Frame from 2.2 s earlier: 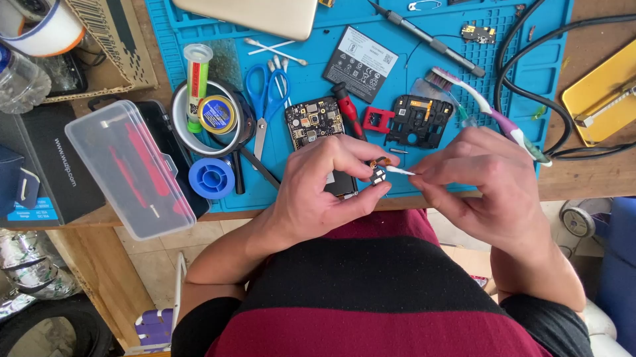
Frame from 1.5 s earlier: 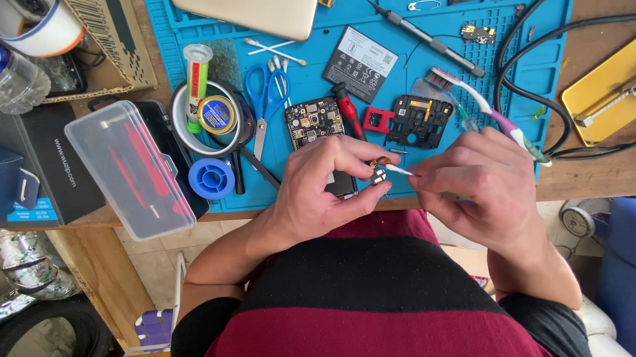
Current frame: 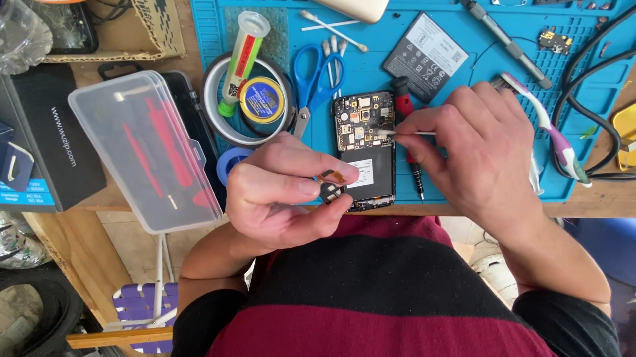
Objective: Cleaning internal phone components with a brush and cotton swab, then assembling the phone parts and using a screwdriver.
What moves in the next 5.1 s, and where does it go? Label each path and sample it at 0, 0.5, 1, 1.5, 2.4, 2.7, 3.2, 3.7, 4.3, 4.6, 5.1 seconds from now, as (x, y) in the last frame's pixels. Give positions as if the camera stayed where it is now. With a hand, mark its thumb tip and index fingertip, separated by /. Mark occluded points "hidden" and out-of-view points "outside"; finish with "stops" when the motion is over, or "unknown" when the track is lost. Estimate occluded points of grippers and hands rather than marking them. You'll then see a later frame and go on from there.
white cotton swab: (409, 133) (398, 131) (465, 153) hidden hidden hidden hidden hidden hidden hidden (497, 188)
round fingerprint sensor with orange flex cable: (331, 190) (329, 192) (367, 182) (399, 185) (404, 193) (406, 186) (394, 183) (383, 180) (389, 161) (392, 151) (394, 142)
left hand: (350, 200)/(306, 190) (350, 202)/(302, 190) (379, 191)/(349, 178) (401, 205)/(382, 182) (397, 206)/(398, 174) (396, 200)/(407, 168) (392, 200)/(397, 172) (374, 192)/(385, 158) (378, 176)/(386, 148) (383, 168)/(371, 152) (397, 161)/(376, 155)
right hand: (396, 130)/(415, 127) (379, 126)/(404, 126) (442, 154)/(467, 145) (428, 183)/(437, 148) (414, 215)/(410, 168) (410, 202)/(413, 162) (434, 203)/(449, 129) (381, 192)/(382, 135) (394, 178)/(393, 125) (407, 166)/(391, 126) (404, 150)/(410, 127)

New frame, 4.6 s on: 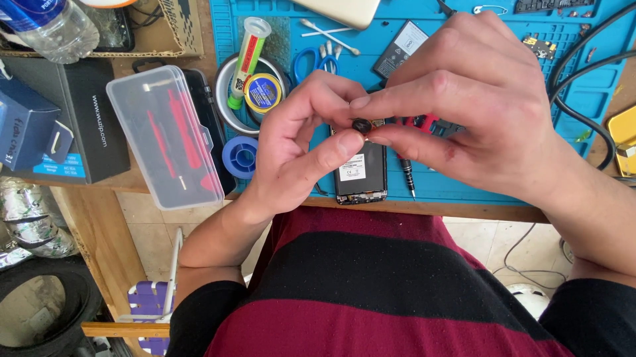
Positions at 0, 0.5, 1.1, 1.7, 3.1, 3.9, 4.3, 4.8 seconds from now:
round fingerprint sensor with orange flex cable: (362, 126) (366, 120) (360, 124) (405, 110) (403, 154) (393, 149) (382, 131) (359, 118)
left hand: (353, 139)/(347, 130) (366, 134)/(351, 132) (369, 136)/(339, 135) (348, 139)/(340, 114) (385, 162)/(401, 157) (380, 153)/(381, 149) (367, 119)/(362, 121) (355, 122)/(343, 100)
right hand: (373, 137)/(361, 103) (375, 127)/(382, 108) (359, 138)/(361, 104) (396, 125)/(418, 87) (423, 159)/(403, 182) (403, 162)/(391, 150) (399, 133)/(398, 116) (368, 123)/(383, 123)

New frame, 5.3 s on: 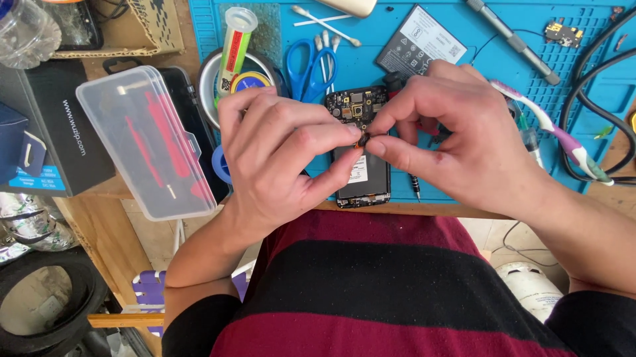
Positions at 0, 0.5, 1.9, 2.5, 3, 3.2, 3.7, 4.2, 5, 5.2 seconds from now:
round fingerprint sensor with orange flex cable: (364, 138) (364, 143) (371, 121) (373, 130) (368, 138) (365, 133) (364, 132) stops
left hand: (362, 138)/(351, 132) (374, 139)/(361, 129) (367, 129)/(354, 116) (364, 126)/(358, 122) (352, 128)/(345, 128) (354, 128)/(342, 132) (349, 129)/(331, 152) (347, 135)/(332, 155) (350, 122)/(353, 137) (350, 123)/(354, 138)
right hand: (367, 147)/(380, 135) (371, 151)/(376, 141) (379, 130)/(391, 105) (381, 123)/(391, 125) (375, 127)/(366, 126) (373, 124)/(377, 111) (372, 117)/(382, 106) (373, 122)/(385, 93) (367, 104)/(376, 108) (367, 106)/(377, 109)

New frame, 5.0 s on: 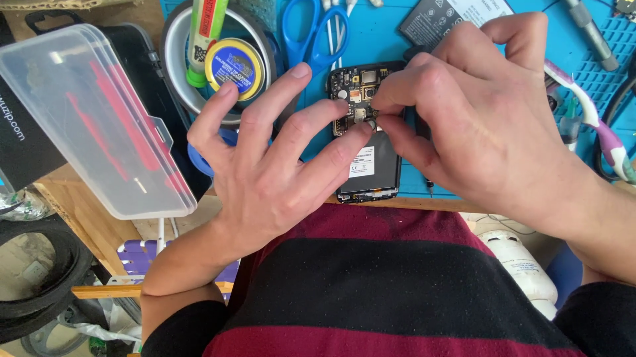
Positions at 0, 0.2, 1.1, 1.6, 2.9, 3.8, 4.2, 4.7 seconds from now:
left hand: (357, 116)/(359, 133) (358, 117)/(361, 135) (362, 123)/(364, 129) (348, 125)/(355, 124) (351, 134)/(353, 130) (348, 137)/(359, 126) (350, 148)/(363, 125) (262, 324)/outside
right hand: (380, 92)/(391, 98) (379, 95)/(393, 100) (380, 118)/(392, 106) (382, 111)/(380, 107) (389, 92)/(374, 98) (380, 110)/(372, 105) (393, 134)/(365, 106) (523, 171)/(556, 150)

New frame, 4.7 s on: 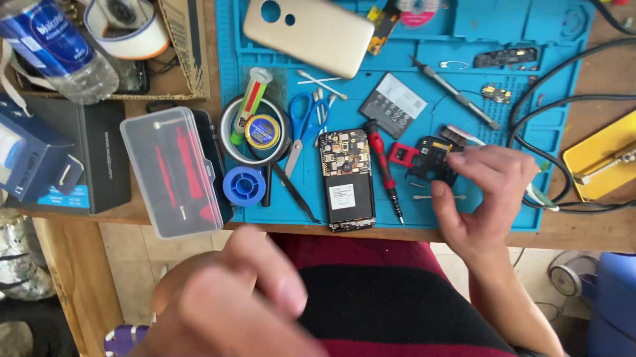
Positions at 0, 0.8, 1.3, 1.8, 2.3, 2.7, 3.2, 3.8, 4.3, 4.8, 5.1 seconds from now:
black plastic motherboard cover: (434, 161) (434, 161) (434, 161) (434, 161) (426, 159) (425, 161) (428, 169) (430, 180) (424, 178) (422, 171) (420, 171)
left hand: (266, 227)/(252, 238) (417, 337)/(394, 298) outside (374, 291)/(384, 278) (333, 253)/(339, 248) (307, 220)/(316, 227) (310, 217)/(317, 220) (307, 215)/(315, 223) (346, 202)/(341, 165) (352, 201)/(342, 165) (351, 201)/(341, 170)
right hand: (440, 182)/(454, 166) (464, 189)/(479, 178) (437, 178)/(445, 178) (427, 183)/(442, 181) (420, 182)/(442, 144) (415, 174)/(442, 140) (415, 176)/(438, 140) (430, 171)/(437, 165) (446, 169)/(465, 165) (442, 158)/(456, 164) (441, 158)/(454, 164)

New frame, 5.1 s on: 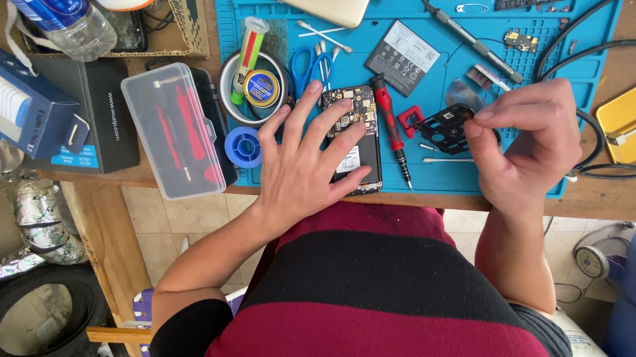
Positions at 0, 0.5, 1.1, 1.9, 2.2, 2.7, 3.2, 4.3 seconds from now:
round fingerprint sensor with orange flex cable: (353, 127) (353, 127) (353, 127) (353, 127) (353, 127) hidden hidden (367, 136)
black plastic motherboard cover: (448, 128) (447, 131) (420, 156) (453, 145) (469, 144) (449, 153) (406, 184) (452, 192)
opened smartphone with exposed circuit board: (354, 140) (354, 140) (354, 140) (354, 140) (354, 140) (353, 140) (364, 144) (365, 148)
left hand: (370, 160)/(361, 127) (355, 151)/(350, 124) (402, 172)/(395, 109) (376, 205)/(345, 87) (351, 211)/(351, 97) (350, 205)/(367, 92) (369, 209)/(378, 117) (303, 130)/(389, 61)
right hand: (473, 113)/(487, 121) (471, 117)/(487, 120) (436, 140)/(459, 124) (439, 187)/(464, 107) (465, 188)/(476, 111) (445, 195)/(448, 121) (416, 219)/(391, 156) (469, 240)/(428, 160)

